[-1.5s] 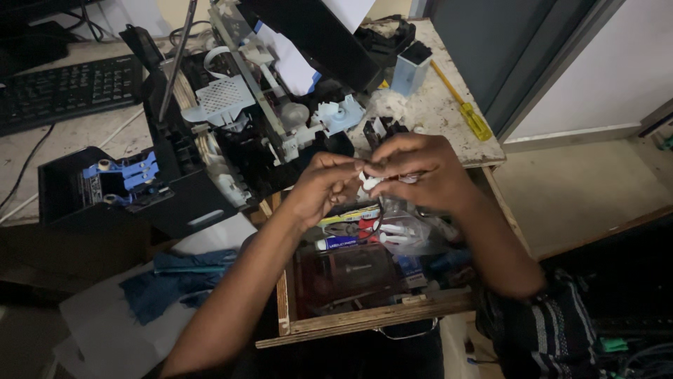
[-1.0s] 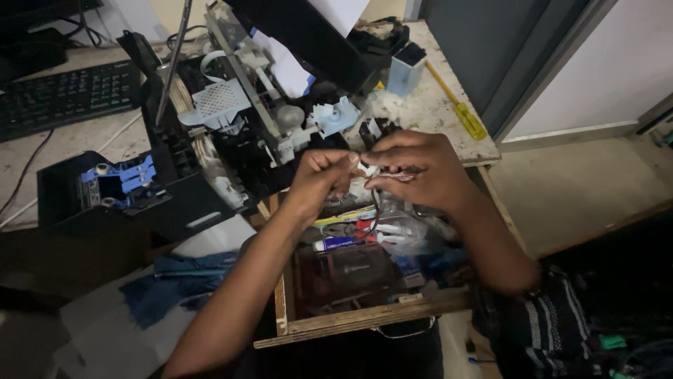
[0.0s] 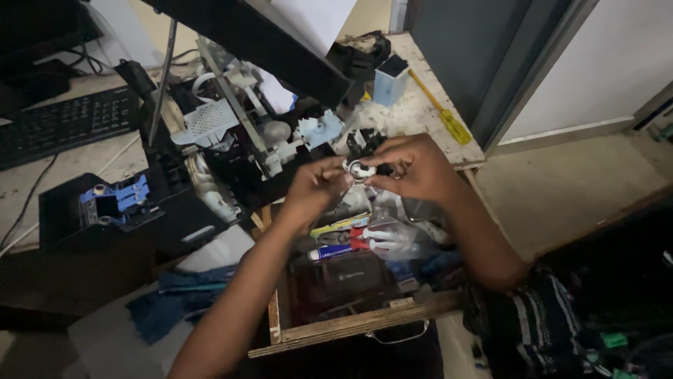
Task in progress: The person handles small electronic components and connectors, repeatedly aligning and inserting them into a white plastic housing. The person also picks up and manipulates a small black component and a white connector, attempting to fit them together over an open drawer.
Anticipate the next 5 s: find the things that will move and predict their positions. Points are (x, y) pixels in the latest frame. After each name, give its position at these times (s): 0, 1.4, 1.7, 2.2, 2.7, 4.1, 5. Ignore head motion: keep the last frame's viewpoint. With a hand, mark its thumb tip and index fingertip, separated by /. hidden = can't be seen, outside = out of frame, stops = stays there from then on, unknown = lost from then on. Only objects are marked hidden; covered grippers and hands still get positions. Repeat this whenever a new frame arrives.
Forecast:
left hand: (352, 181)/(354, 162) (345, 178)/(342, 155) (346, 179)/(342, 154) (347, 179)/(342, 156) (346, 179)/(341, 152) (355, 181)/(349, 153) (351, 178)/(348, 153)
right hand: (373, 186)/(363, 162) (361, 183)/(353, 162) (361, 183)/(352, 164) (358, 192)/(351, 166) (360, 182)/(355, 159) (351, 178)/(359, 152) (358, 176)/(365, 159)

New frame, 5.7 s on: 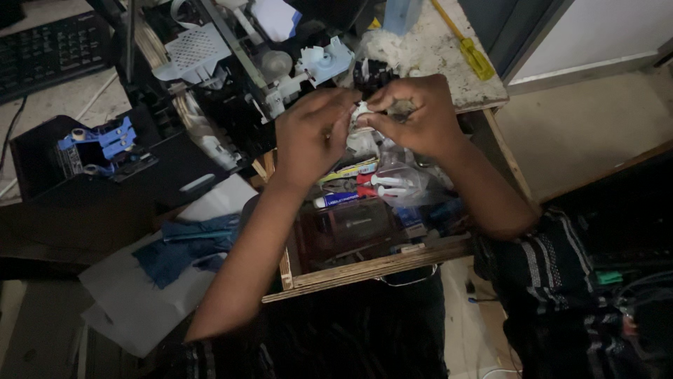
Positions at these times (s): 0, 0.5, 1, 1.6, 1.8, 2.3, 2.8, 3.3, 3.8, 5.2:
small white plastic housing with black part: (361, 112) (361, 111) (363, 112) (363, 112) (365, 113) (365, 111) (367, 110) (374, 100) (360, 107) (356, 108)
left hand: (344, 110)/(355, 96) (350, 106)/(355, 91) (351, 108)/(354, 95) (350, 109)/(354, 92) (356, 122)/(360, 93) (366, 124)/(364, 88) (365, 123)/(346, 78) (351, 118)/(341, 72) (355, 138)/(347, 90) (360, 128)/(353, 89)
right hand: (363, 120)/(375, 110) (361, 121)/(377, 111) (363, 122)/(375, 110) (363, 128)/(378, 116) (373, 122)/(385, 114) (380, 119)/(396, 115) (381, 121)/(394, 112) (382, 108)/(394, 98) (370, 116)/(383, 110) (366, 118)/(373, 107)

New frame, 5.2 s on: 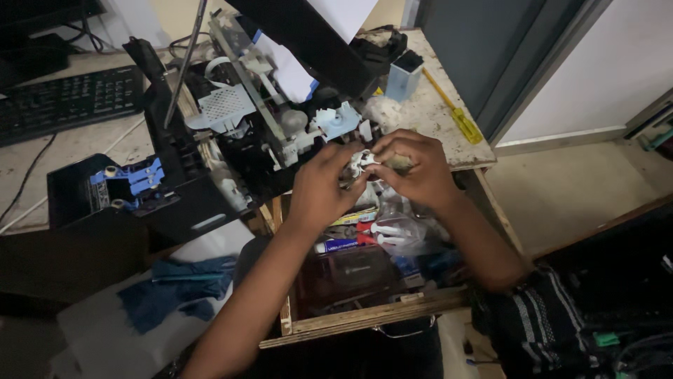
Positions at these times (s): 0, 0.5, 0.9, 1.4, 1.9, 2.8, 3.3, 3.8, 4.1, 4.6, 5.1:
small white plastic housing with black part: (364, 161) (365, 162) (365, 162) (365, 163) (363, 167) (365, 175) stops
left hand: (367, 178)/(362, 144) (366, 176)/(363, 144) (363, 178)/(362, 142) (360, 168)/(359, 146) (363, 172)/(359, 150) (351, 169)/(360, 155) stops
right hand: (372, 170)/(379, 160) (367, 171)/(368, 149) (365, 171)/(370, 150) (368, 176)/(370, 153) (365, 184)/(361, 158) (365, 187)/(360, 166) (369, 186)/(365, 166) (369, 183)/(366, 165) (366, 186)/(365, 169) (369, 183)/(368, 174) (371, 184)/(370, 173)

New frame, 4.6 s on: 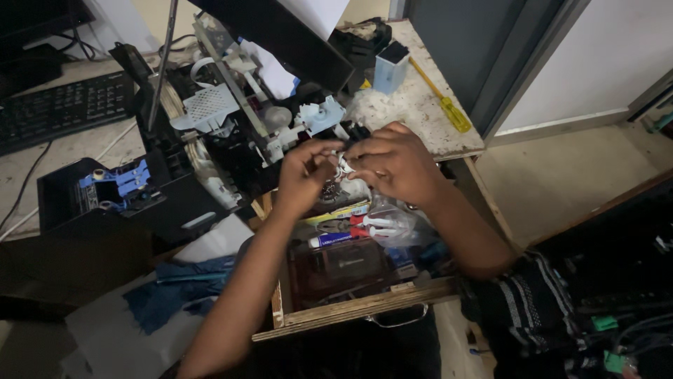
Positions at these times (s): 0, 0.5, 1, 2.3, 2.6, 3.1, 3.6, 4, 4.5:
small white plastic housing with black part: (343, 166) (347, 166) (348, 160) (349, 157) (349, 156) (349, 157) (349, 156) (348, 156) (349, 151)
right hand: (354, 176)/(353, 168) (356, 178)/(354, 167) (359, 170)/(357, 160) (359, 162)/(365, 158) (356, 167)/(363, 162) (354, 169)/(346, 143) (352, 172)/(350, 150) (354, 169)/(353, 155) (353, 163)/(358, 145)

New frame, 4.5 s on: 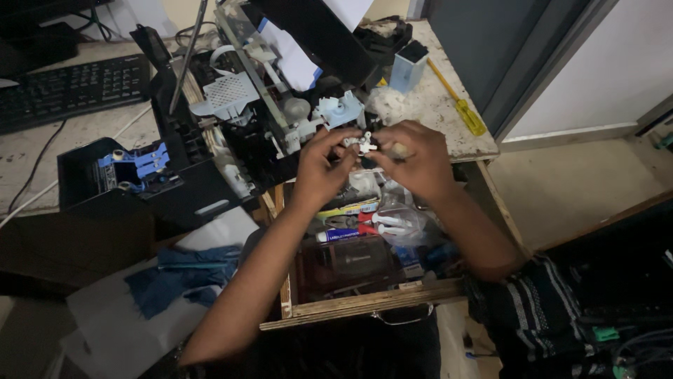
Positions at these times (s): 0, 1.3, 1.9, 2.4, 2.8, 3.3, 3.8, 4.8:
right hand: (370, 158)/(376, 140) (370, 151)/(362, 138) (372, 148)/(371, 128) (375, 153)/(368, 131) (368, 163)/(364, 145) (372, 161)/(373, 148) stops

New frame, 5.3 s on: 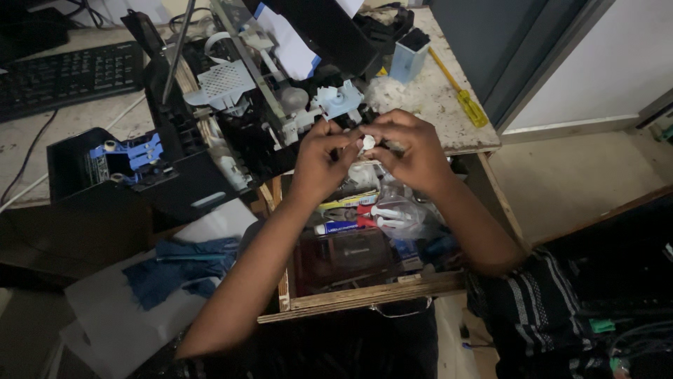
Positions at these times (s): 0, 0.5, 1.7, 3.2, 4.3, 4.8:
left hand: (359, 147)/(355, 142) (358, 145)/(362, 131) (354, 150)/(357, 124) (351, 156)/(354, 126) (352, 155)/(348, 135) (361, 155)/(362, 136)
right hand: (368, 155)/(360, 130) (368, 154)/(365, 139) (368, 161)/(371, 145) (371, 161)/(362, 142) (376, 154)/(371, 147) (380, 147)/(377, 137)

